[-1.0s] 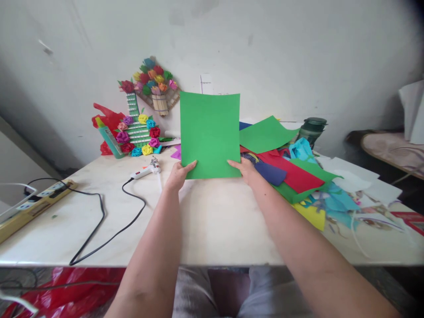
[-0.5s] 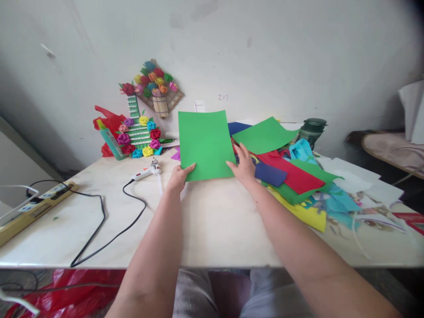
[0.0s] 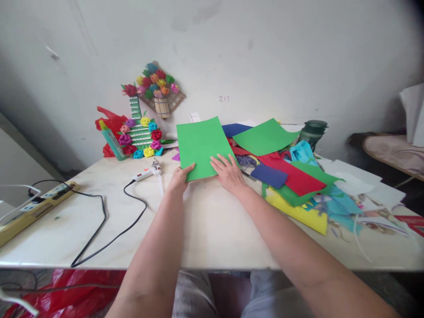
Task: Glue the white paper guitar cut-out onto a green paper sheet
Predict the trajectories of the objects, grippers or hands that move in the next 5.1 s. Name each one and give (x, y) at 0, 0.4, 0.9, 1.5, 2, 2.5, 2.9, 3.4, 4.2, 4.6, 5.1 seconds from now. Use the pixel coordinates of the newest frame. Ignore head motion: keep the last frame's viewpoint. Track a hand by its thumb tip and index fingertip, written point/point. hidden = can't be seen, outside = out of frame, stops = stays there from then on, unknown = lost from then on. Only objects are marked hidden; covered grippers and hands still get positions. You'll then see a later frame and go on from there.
green paper sheet with white guitar cut-out: (205, 149) (202, 150) (199, 146) (205, 143) (206, 142) (205, 140) (207, 143) (207, 149) (215, 155) stops
left hand: (196, 166)/(195, 162) (194, 165)/(191, 162) (191, 165)/(188, 162) (195, 165)/(194, 161) (195, 165)/(194, 161) (195, 165)/(194, 161) (195, 165)/(194, 161) (196, 167)/(194, 164) (199, 172)/(199, 170) stops
right hand: (218, 174)/(210, 163) (226, 171)/(221, 158) (229, 159)/(237, 153) (226, 161)/(227, 160) (224, 161)/(226, 157) (225, 161)/(227, 157) (224, 162)/(227, 159) (223, 165)/(226, 163) (231, 165)/(230, 164) (231, 163)/(230, 162) (232, 163)/(230, 160)

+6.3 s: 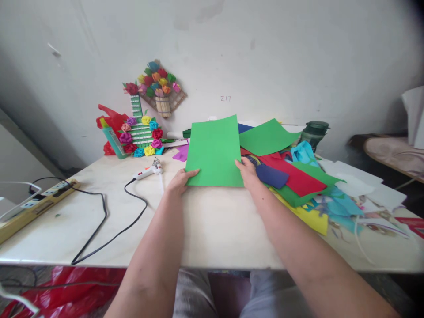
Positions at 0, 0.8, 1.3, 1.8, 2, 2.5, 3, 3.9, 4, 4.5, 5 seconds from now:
green paper sheet with white guitar cut-out: (215, 152) (215, 154) (215, 154) (215, 155) (215, 155) (215, 155) (214, 157) (223, 156) (223, 157) (232, 148) (231, 149)
left hand: (200, 171)/(200, 168) (200, 172)/(201, 168) (200, 172)/(201, 169) (200, 172)/(200, 168) (200, 172)/(200, 168) (201, 172)/(200, 169) (200, 172)/(200, 169) (200, 172)/(201, 170) (199, 170)/(200, 170) (206, 169)/(206, 175) (208, 171)/(206, 177)
right hand: (235, 161)/(235, 159) (235, 162)/(236, 160) (235, 162)/(236, 160) (235, 163)/(236, 160) (235, 163)/(236, 160) (235, 163)/(236, 161) (233, 164)/(235, 160) (236, 162)/(236, 158) (236, 162)/(236, 157) (242, 156)/(244, 154) (240, 158)/(243, 155)

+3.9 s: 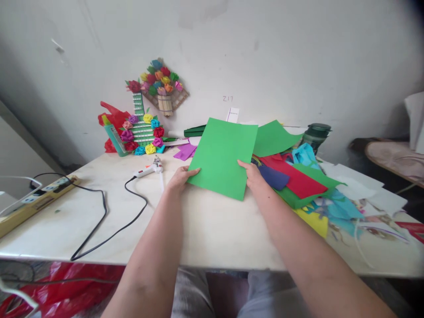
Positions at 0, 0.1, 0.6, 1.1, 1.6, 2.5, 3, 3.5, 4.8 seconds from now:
green paper sheet with white guitar cut-out: (224, 156) (224, 157) (233, 149) (232, 150) (231, 151) (231, 151) (231, 151) (225, 153) (217, 154)
left hand: (200, 171)/(201, 170) (199, 169)/(200, 169) (207, 168)/(207, 174) (208, 171)/(207, 177) (209, 171)/(207, 177) (209, 171)/(207, 176) (209, 171)/(207, 176) (204, 167)/(204, 164) (184, 159)/(193, 161)
right hand: (237, 162)/(237, 158) (237, 162)/(237, 158) (243, 157)/(245, 154) (242, 158)/(244, 155) (241, 158)/(244, 156) (241, 158)/(243, 155) (240, 159)/(243, 156) (237, 160)/(239, 156) (232, 167)/(232, 163)

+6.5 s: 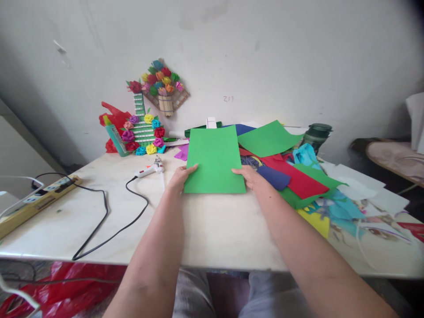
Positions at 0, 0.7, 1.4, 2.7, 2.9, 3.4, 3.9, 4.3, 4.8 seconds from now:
left hand: (198, 166)/(199, 168) (201, 170)/(199, 169) (201, 171)/(199, 169) (201, 170)/(199, 164) (201, 170)/(199, 163) (200, 172)/(188, 161) (214, 191)/(218, 171) (213, 187)/(215, 183) (212, 188)/(211, 186)
right hand: (232, 172)/(229, 167) (231, 171)/(229, 167) (231, 170)/(230, 167) (230, 171)/(229, 163) (230, 171)/(229, 163) (231, 172)/(236, 159) (233, 170)/(236, 158) (232, 172)/(232, 162) (232, 172)/(232, 163)

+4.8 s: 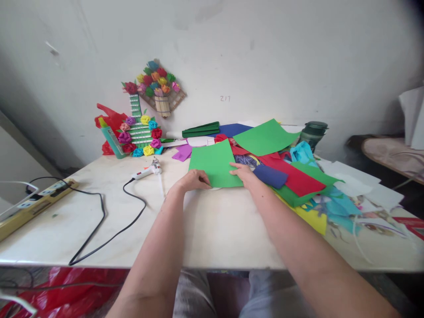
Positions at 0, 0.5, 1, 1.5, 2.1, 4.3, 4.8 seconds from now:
white hot glue gun: (152, 167) (152, 167) (152, 167) (152, 167) (153, 167) (215, 143) (235, 148)
left hand: (210, 188)/(209, 186) (210, 188)/(210, 186) (207, 188)/(210, 183) (172, 171)/(169, 165) (152, 172)/(143, 171) (213, 159)/(211, 158) (204, 159)/(201, 158)
right hand: (230, 172)/(230, 163) (224, 171)/(222, 167) (212, 187)/(210, 183) (213, 188)/(209, 184) (212, 187)/(209, 183) (218, 156)/(211, 158) (223, 156)/(224, 154)

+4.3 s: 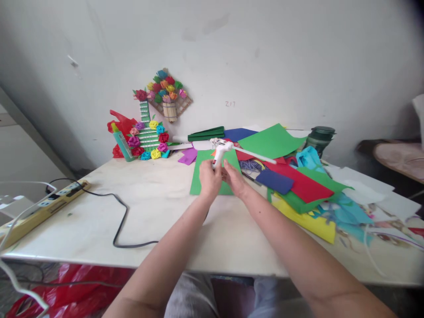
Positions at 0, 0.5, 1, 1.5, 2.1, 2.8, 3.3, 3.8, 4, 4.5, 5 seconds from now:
green paper sheet with white guitar cut-out: (204, 160) (204, 160) (217, 170) (215, 169) (213, 165) stops
white hot glue gun: (221, 148) (240, 153) (241, 156) (240, 158) (244, 158) stops
left hand: (219, 164)/(216, 163) (210, 163)/(207, 162) (205, 174)/(188, 169) (221, 198)/(220, 176) (221, 189)/(219, 179) (217, 187)/(216, 177) (214, 186)/(215, 178) (211, 185)/(213, 183) (211, 187)/(213, 184) (211, 186)/(214, 184) (210, 183)/(212, 182)
right hand: (224, 161)/(216, 163) (229, 161)/(229, 159) (230, 165)/(233, 163) (231, 167)/(233, 166) (233, 165)/(234, 163) (233, 166)/(233, 167) (236, 165)/(237, 166) (235, 167)/(237, 168) (235, 168)/(236, 168) (234, 169)/(235, 169) (236, 168)/(236, 164)

